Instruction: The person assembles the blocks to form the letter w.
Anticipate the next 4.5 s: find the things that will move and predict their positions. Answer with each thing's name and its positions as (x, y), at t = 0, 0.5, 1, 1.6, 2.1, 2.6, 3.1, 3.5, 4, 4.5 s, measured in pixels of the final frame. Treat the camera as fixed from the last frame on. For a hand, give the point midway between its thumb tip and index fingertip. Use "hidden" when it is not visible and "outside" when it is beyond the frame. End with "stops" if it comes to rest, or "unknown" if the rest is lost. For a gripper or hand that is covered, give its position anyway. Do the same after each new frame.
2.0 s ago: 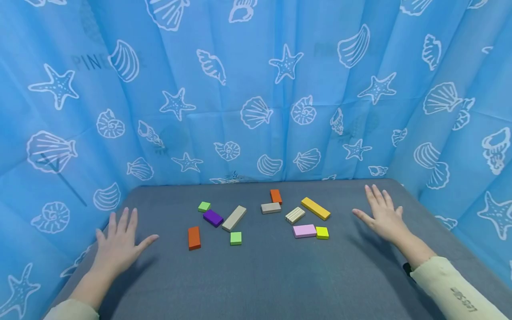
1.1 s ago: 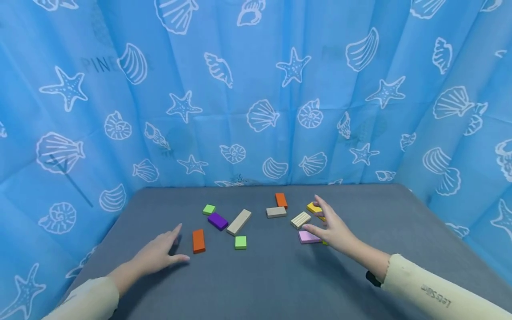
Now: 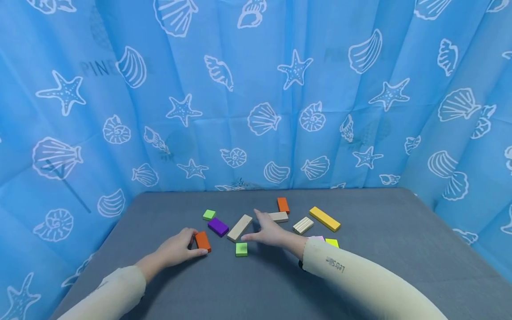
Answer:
long plain wooden block: (239, 228) (239, 228) (237, 227) (237, 228) (236, 229) (236, 225) (220, 267) (217, 273) (216, 273) (212, 268)
right hand: (253, 223) (248, 225) (246, 224) (244, 225) (244, 221) (243, 215) (224, 250) (219, 258) (219, 270) (215, 264)

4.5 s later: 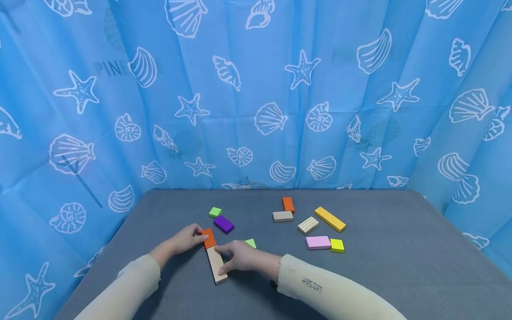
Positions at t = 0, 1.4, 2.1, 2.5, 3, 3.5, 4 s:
green square block: (250, 244) (250, 244) (250, 244) (251, 246) (250, 249) (250, 260) (245, 272)
right hand: (220, 261) (254, 242) (257, 244) (257, 246) (257, 248) (255, 259) (251, 273)

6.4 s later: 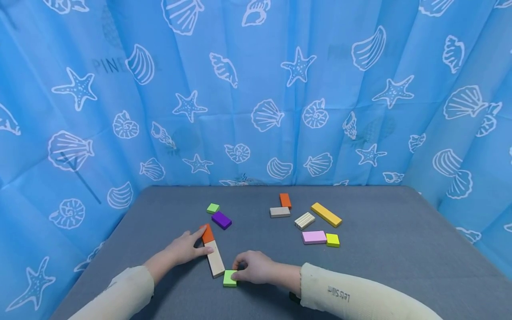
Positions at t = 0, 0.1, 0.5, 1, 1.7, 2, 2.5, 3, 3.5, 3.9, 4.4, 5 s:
right hand: (237, 277) (236, 276) (236, 277) (238, 276) (238, 279) (240, 274) (261, 255) (284, 234) (303, 218) (311, 217) (309, 217) (304, 214)

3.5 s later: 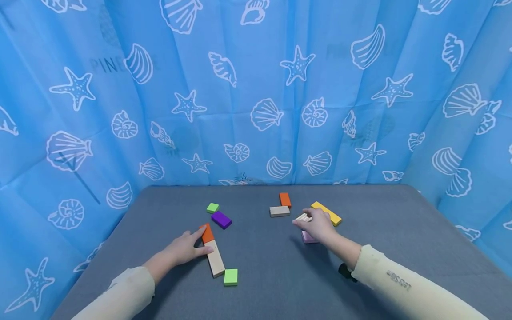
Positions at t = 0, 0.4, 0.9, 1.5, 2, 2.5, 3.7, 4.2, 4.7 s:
striped wooden block: (302, 219) (302, 219) (303, 219) (301, 218) (288, 221) (273, 234) (248, 257) stops
right hand: (303, 217) (311, 216) (309, 216) (304, 213) (295, 215) (278, 229) (253, 254) (249, 255) unknown

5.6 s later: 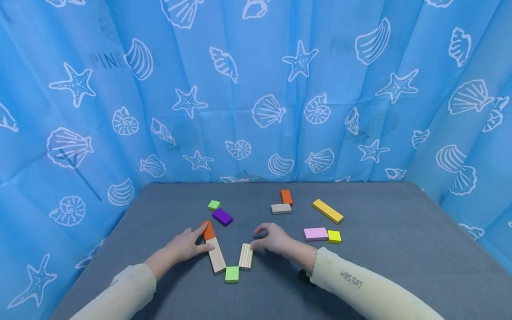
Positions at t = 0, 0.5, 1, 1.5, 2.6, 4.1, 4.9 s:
short plain wooden block: (281, 209) (281, 209) (278, 209) (278, 210) (269, 213) (252, 233) (250, 233)
right hand: (257, 240) (272, 221) (281, 210) (284, 212) (275, 211) (257, 226) (252, 228)

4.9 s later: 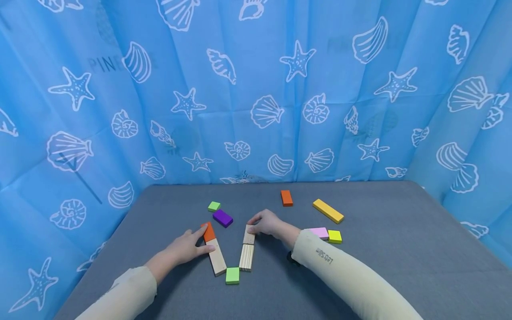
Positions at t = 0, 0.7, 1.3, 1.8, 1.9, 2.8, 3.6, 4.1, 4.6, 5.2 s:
green square block: (214, 206) (214, 206) (214, 206) (214, 206) (214, 206) (215, 207) (236, 203) (252, 205) (261, 216) (260, 222)
right hand: (252, 229) (252, 228) (238, 206) (223, 202) (222, 203) (221, 206) (242, 204) (259, 206) (267, 218) (267, 223)

